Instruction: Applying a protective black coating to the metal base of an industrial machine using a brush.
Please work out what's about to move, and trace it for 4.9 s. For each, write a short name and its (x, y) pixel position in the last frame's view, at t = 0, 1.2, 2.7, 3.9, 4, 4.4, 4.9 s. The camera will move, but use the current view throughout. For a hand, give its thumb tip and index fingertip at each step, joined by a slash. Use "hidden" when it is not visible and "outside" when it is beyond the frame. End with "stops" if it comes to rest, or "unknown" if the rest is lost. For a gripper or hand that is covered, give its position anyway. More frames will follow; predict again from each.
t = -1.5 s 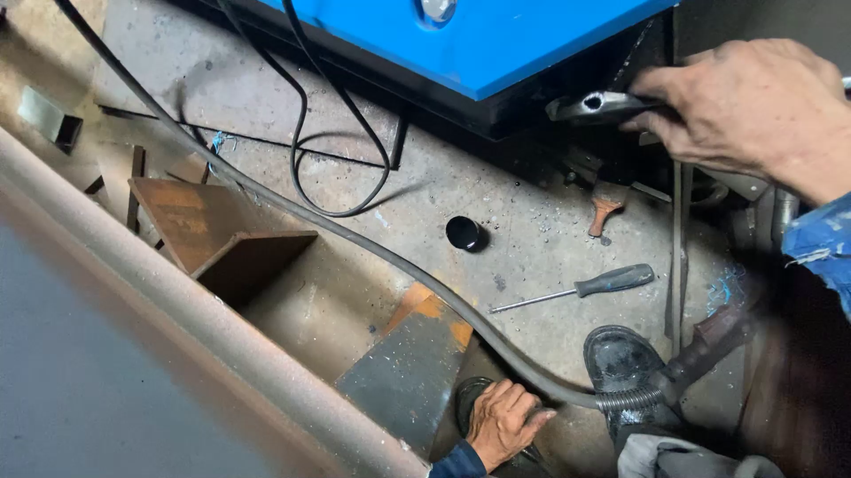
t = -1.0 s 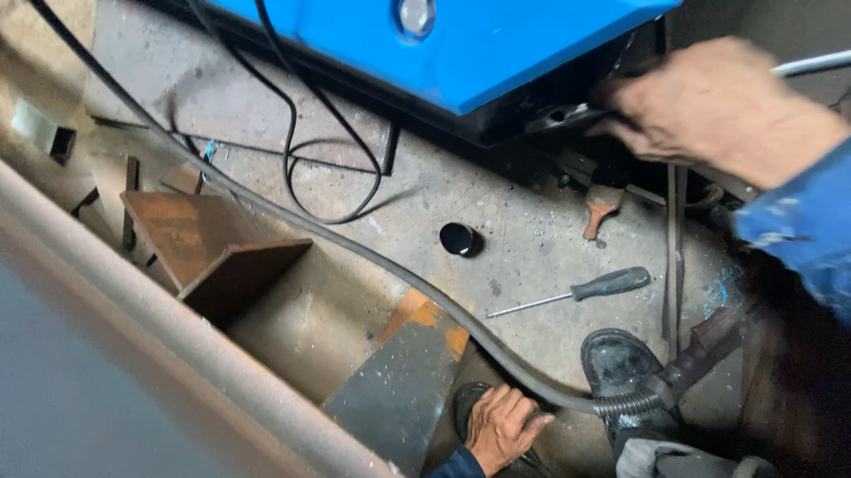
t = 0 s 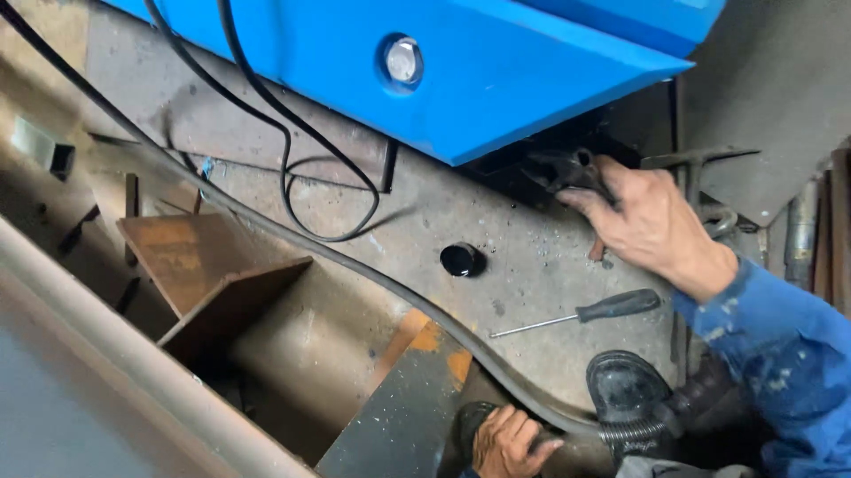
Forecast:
silver adjustable wrench: (582, 170) (575, 186) (633, 171) (621, 147) (617, 147) (629, 143) (628, 132)
right hand: (571, 198)/(587, 190) (550, 207)/(558, 201) (621, 193)/(645, 180) (625, 177)/(719, 153) (624, 170)/(704, 144) (603, 181)/(627, 126) (644, 156)/(723, 129)

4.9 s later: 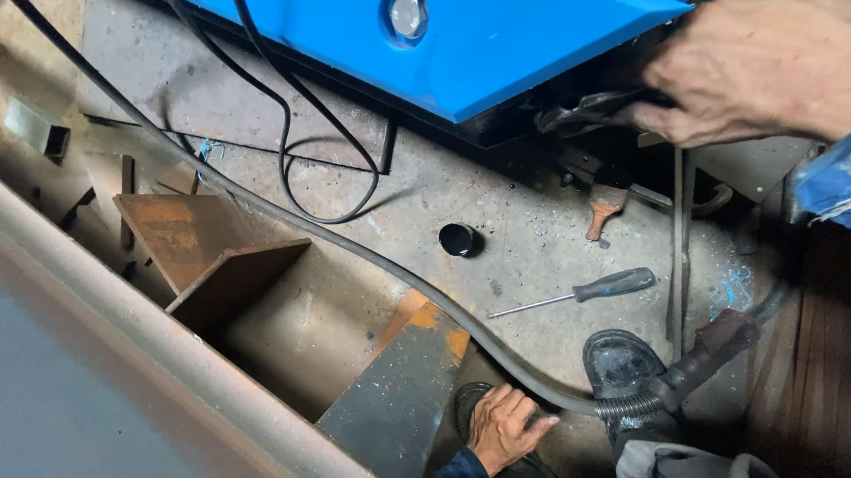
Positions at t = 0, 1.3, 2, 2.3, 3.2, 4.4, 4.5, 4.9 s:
silver adjustable wrench: (632, 101) (623, 94) (628, 99) (675, 78) (636, 124) (626, 146) (632, 155) (647, 172)
left hand: (554, 422)/(531, 411) (553, 419)/(535, 406) (552, 418)/(530, 410) (553, 411)/(529, 408) (577, 412)/(553, 406) (567, 418)/(544, 398) (568, 418)/(545, 397) (568, 410)/(541, 402)
right hand: (647, 123)/(722, 93) (603, 136)/(625, 92) (623, 133)/(630, 86) (683, 111)/(720, 60) (651, 134)/(656, 120) (636, 166)/(649, 153) (634, 170)/(650, 167) (655, 181)/(668, 188)

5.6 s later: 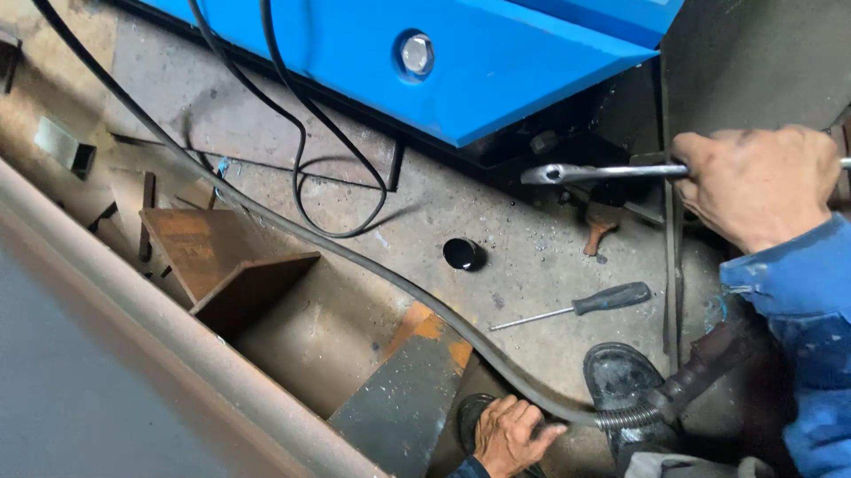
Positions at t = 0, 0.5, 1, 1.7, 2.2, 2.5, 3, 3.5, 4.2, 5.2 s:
silver adjustable wrench: (661, 170) (678, 116) (677, 121) (661, 117) (671, 139) (660, 148) (650, 174) (759, 132) (756, 181) (756, 181)
dark hex bolt: (544, 142) (552, 142) (550, 147) (545, 148) (553, 156) (551, 159) (557, 142) (557, 142) (557, 142) hidden
left hand: (562, 430)/(538, 419) (565, 431)/(538, 423) (562, 434)/(536, 424) (563, 435)/(536, 425) (558, 430)/(532, 423) (560, 434)/(530, 428) (565, 431)/(541, 420) (566, 430)/(541, 420) (556, 401)/(536, 404) (512, 379)/(509, 379)
right hand: (680, 181)/(706, 168) (732, 113)/(730, 94) (731, 121)/(738, 104) (709, 124)/(728, 105) (699, 145)/(727, 138) (691, 155)/(727, 156) (668, 180)/(668, 163) (715, 148)/(732, 160) (614, 268)/(574, 241) (612, 349)/(596, 357)

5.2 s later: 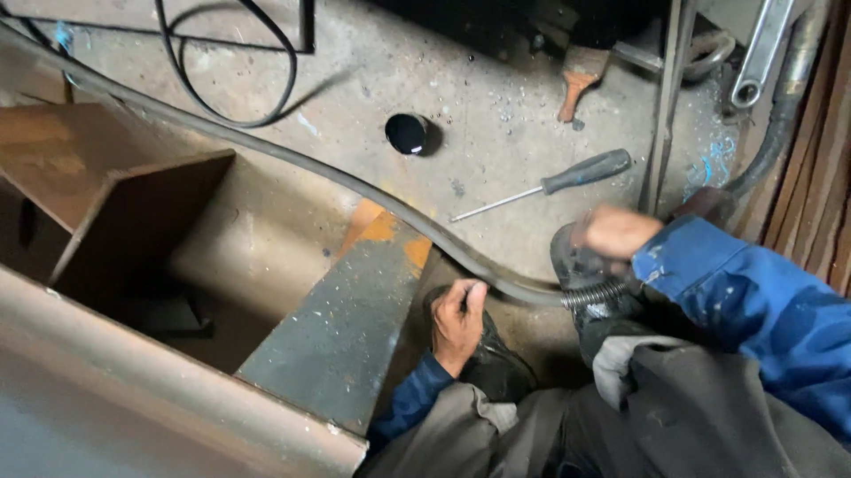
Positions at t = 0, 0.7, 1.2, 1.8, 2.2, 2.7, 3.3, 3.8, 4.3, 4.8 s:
left hand: (480, 286)/(478, 286) (488, 265)/(502, 255) (464, 270)/(481, 260) (448, 329)/(444, 310) (469, 294)/(468, 286) (513, 238)/(503, 243) (500, 213)/(510, 218) (511, 197)/(503, 195) (549, 203)/(532, 197) (581, 201)/(571, 197)
right hand: (587, 246)/(570, 256) (553, 256)/(485, 234) (541, 274)/(472, 272) (523, 308)/(490, 312) (516, 323)/(483, 330) (502, 401)/(471, 399) (492, 349)/(479, 357) (502, 353)/(453, 367) (487, 369)/(451, 362) (496, 374)/(467, 380)

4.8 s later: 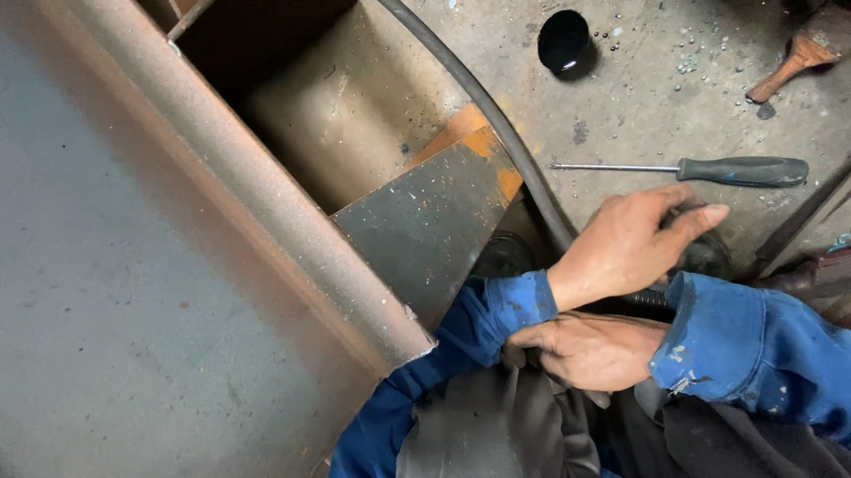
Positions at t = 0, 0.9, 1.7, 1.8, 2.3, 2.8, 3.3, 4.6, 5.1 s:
left hand: (715, 214)/(696, 212) (655, 178)/(644, 213) (702, 223)/(663, 212) (713, 237)/(675, 222) (713, 243)/(682, 226) (706, 155)/(685, 179) (678, 168)/(654, 182) (654, 142)/(678, 178) (644, 184)/(671, 208)
right hand: (546, 360)/(511, 357) (587, 289)/(506, 296) (551, 367)/(546, 357) (549, 368)/(540, 358) (536, 370)/(517, 371) (559, 331)/(531, 320) (556, 321)/(520, 311) (536, 346)/(523, 343) (581, 327)/(553, 303)

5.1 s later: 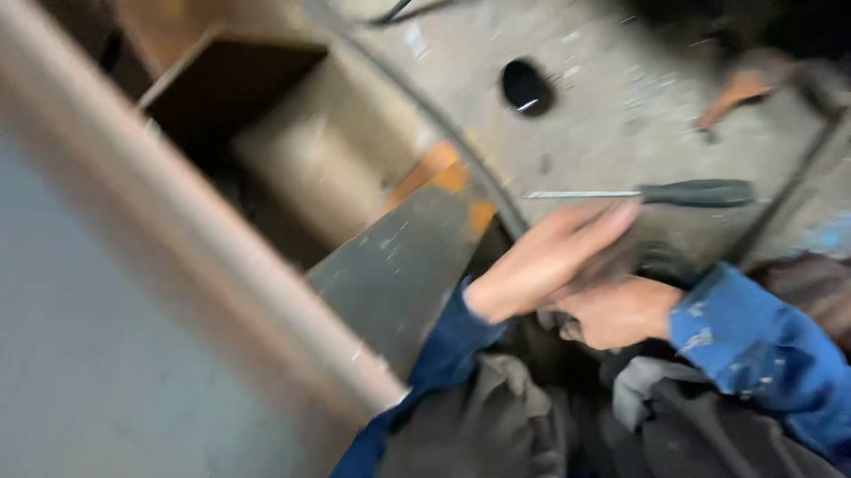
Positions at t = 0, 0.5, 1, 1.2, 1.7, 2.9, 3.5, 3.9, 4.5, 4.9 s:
wooden-handled paintbrush: (751, 80) (751, 80) (733, 14) outside outside (481, 63) (495, 64) (529, 65) (527, 83) (522, 94)
left hand: (624, 205)/(651, 221) (548, 304)/(537, 299) (545, 302)/(533, 289) (547, 301)/(534, 288) (547, 313)/(535, 296) stops
right hand: (567, 332)/(537, 307) (702, 124)/(689, 104) (679, 124)/(664, 106) (746, 65)/(766, 43) (539, 119)/(535, 88) (503, 104)/(520, 76) (504, 100)/(526, 104) (564, 84)/(578, 84) (579, 103)/(570, 103) (580, 93)/(552, 118)

